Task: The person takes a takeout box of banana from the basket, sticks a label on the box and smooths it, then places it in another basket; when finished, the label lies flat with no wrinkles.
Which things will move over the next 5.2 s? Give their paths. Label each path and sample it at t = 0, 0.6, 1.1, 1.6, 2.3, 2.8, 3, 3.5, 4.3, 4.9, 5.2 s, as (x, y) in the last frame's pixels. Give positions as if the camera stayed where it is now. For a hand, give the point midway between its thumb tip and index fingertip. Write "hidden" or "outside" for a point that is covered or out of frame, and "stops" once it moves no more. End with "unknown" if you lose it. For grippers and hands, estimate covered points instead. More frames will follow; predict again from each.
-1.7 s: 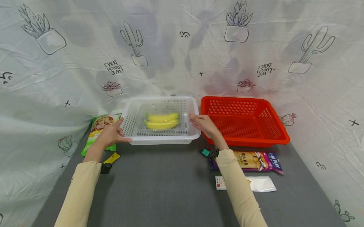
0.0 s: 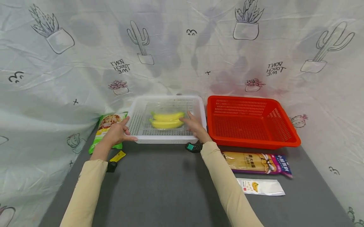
left hand: (132, 132) (130, 140) (131, 138) (131, 140) (131, 139) (130, 139) (131, 138) (130, 140) (131, 139) (130, 139) (131, 128)
right hand: (182, 114) (178, 117) (177, 120) (176, 123) (177, 123) (173, 121) (174, 122) (176, 120) (179, 119) (181, 119) (183, 119)

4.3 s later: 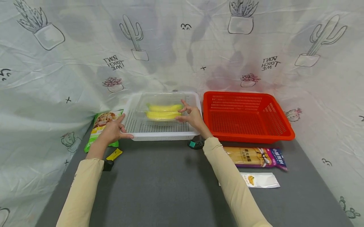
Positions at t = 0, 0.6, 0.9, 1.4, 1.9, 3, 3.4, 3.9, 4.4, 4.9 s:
clear plastic box of bananas: (163, 110) (166, 110) (166, 110) (167, 110) (167, 111) (169, 118) (169, 124) (167, 142) (170, 164) (171, 170)
left hand: (127, 137) (126, 137) (126, 126) (126, 126) (126, 125) (126, 126) (126, 129) (124, 136) stops
right hand: (175, 115) (177, 116) (179, 116) (181, 116) (182, 117) (186, 126) (187, 135) (189, 157) (195, 180) (193, 187)

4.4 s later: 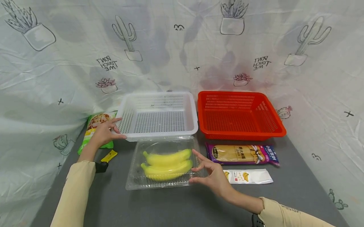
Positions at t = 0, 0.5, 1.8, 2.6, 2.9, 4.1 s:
clear plastic box of bananas: (165, 164) (166, 169) (159, 166) (155, 162) stops
left hand: (119, 137) (118, 137) (117, 138) (117, 137) (117, 137) (118, 130)
right hand: (190, 179) (189, 186) (180, 183) (174, 177) (172, 177) (187, 160)

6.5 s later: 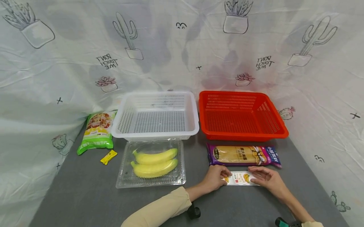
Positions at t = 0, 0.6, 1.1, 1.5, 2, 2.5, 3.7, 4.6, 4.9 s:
white banana sticker label: (242, 178) (242, 178) (242, 178) (242, 178) (242, 178) (243, 178) (245, 174) (240, 165) (239, 161)
left hand: (228, 182) (228, 182) (228, 182) (227, 182) (227, 182) (227, 182) (226, 181) (216, 170) (191, 159)
right hand: (250, 177) (249, 178) (248, 179) (247, 179) (247, 181) (248, 180) (251, 174) (246, 166) (244, 162)

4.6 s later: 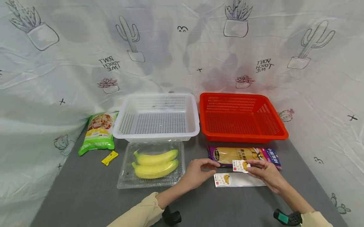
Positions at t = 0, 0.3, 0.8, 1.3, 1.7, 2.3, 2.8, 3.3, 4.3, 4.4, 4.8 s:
white banana sticker label: (241, 166) (239, 162) (233, 160) (217, 158) (205, 159) (189, 153) (177, 148) (169, 149) (155, 157) stops
left hand: (217, 171) (192, 160) (143, 155) (126, 175) (126, 178) stops
right hand: (246, 167) (244, 163) (238, 160) (222, 157) (210, 157) (194, 151) (181, 145) (171, 145) (152, 152) stops

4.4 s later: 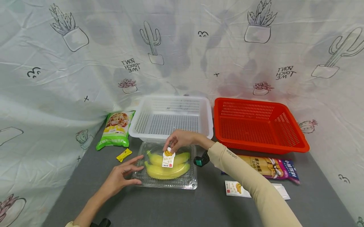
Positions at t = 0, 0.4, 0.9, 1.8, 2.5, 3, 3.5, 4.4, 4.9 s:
right hand: (165, 153) (165, 154) (165, 157) (163, 148) (163, 154) (162, 154) (162, 162) (171, 142) (233, 129)

